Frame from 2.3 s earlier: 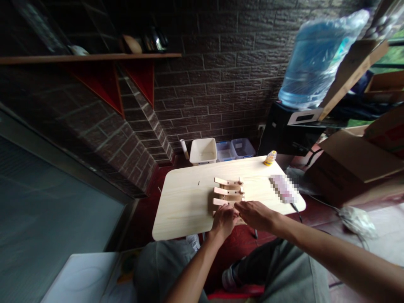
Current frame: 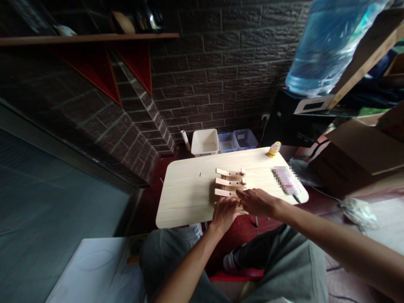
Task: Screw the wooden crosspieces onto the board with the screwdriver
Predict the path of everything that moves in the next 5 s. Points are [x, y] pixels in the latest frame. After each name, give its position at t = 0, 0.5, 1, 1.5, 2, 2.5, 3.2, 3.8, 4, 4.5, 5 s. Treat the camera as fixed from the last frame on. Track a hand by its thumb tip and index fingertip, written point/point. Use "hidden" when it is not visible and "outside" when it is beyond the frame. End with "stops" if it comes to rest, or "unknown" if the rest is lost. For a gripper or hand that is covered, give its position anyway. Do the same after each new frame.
small yellow and black screwdriver: [241, 199] [241, 190] [240, 192] [240, 195] stops
left hand: [238, 214]/[238, 204] [239, 203]/[238, 198] stops
right hand: [245, 204]/[239, 197] [243, 195]/[241, 190] [243, 197]/[240, 193] [244, 198]/[240, 193] stops

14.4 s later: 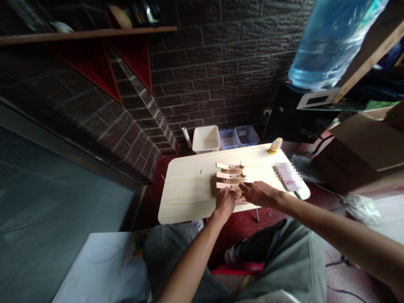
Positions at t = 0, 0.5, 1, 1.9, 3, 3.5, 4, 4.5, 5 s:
left hand: [239, 200]/[239, 197] [239, 200]/[239, 197] [239, 200]/[240, 197] [234, 202]/[236, 194] [231, 200]/[228, 192] [234, 198]/[230, 194] [236, 194]/[232, 194] stops

